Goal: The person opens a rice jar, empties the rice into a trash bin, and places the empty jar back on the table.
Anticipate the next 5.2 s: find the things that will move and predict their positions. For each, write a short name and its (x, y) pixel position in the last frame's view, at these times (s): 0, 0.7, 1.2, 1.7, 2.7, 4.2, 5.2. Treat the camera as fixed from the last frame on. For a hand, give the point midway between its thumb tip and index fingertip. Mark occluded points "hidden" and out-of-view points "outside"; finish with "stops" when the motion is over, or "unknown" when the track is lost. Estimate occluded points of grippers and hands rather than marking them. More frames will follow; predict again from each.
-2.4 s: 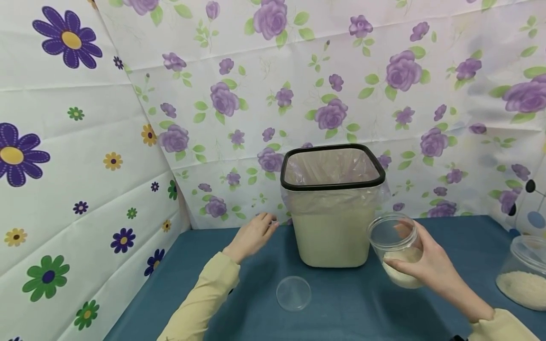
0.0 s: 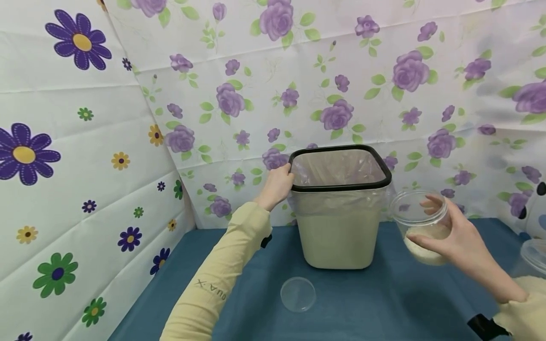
small clear plastic jar: (423, 226) (432, 190) (424, 177) (416, 156) (393, 145) (370, 152) (369, 155)
right hand: (409, 212) (418, 179) (411, 168) (401, 150) (382, 138) (357, 152) (352, 157)

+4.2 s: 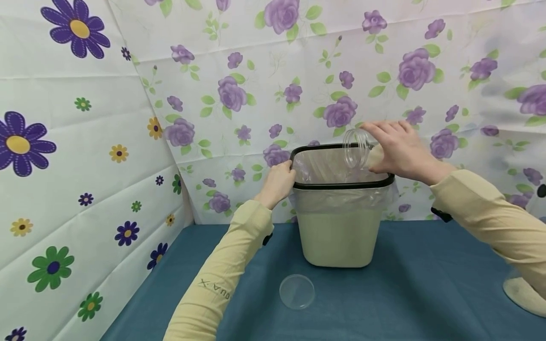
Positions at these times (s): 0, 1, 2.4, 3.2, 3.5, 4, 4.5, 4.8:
small clear plastic jar: (374, 151) (372, 154) (365, 149) (360, 144) (359, 144) (358, 146) (358, 142) (358, 147)
right hand: (360, 150) (355, 155) (351, 153) (343, 151) (342, 154) (342, 157) (339, 150) (337, 155)

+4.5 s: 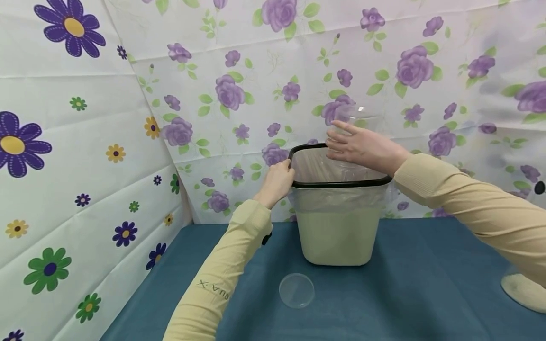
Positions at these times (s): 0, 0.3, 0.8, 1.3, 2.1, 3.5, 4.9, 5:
small clear plastic jar: (357, 140) (357, 146) (341, 142) (346, 145) (355, 143) (352, 131) (359, 145) (358, 147)
right hand: (338, 149) (335, 154) (331, 155) (333, 155) (336, 150) (342, 129) (341, 149) (339, 151)

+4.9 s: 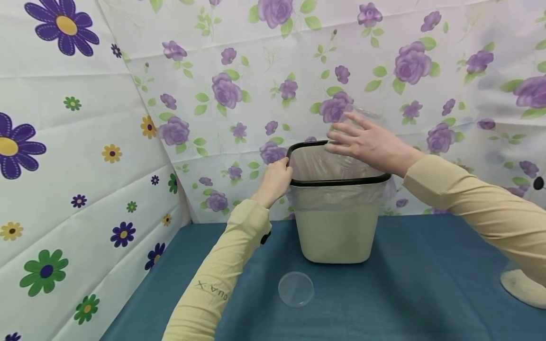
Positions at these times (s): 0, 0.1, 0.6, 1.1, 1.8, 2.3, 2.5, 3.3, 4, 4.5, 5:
small clear plastic jar: (357, 142) (356, 144) (355, 141) (357, 141) (352, 137) (357, 131) (359, 136) (363, 140) (353, 141) (345, 134) (347, 135)
right hand: (339, 147) (337, 148) (337, 147) (338, 148) (337, 145) (339, 140) (341, 148) (343, 148) (339, 150) (333, 134) (339, 132)

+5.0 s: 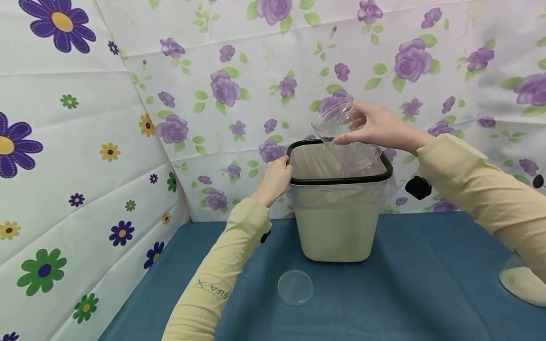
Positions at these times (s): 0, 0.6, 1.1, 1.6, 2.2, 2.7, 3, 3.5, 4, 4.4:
small clear plastic jar: (346, 133) (349, 136) (351, 141) (354, 152) (352, 190) (343, 232) (339, 249) (338, 259) (335, 267) (332, 272)
right hand: (338, 130) (337, 127) (341, 134) (346, 139) (346, 173) (335, 217) (331, 235) (329, 246) (327, 253) (325, 259)

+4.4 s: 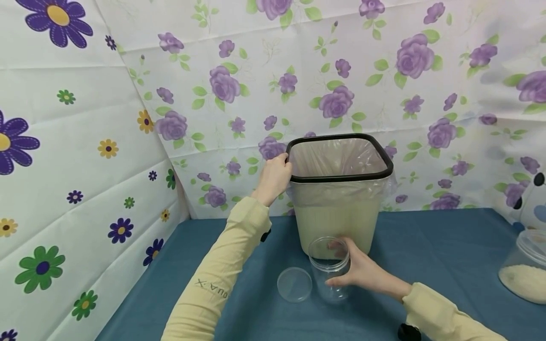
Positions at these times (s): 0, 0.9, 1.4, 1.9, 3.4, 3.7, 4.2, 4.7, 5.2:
right hand: (325, 256) (329, 260) (339, 259) (356, 248) (424, 216) (434, 212) (478, 228) unknown

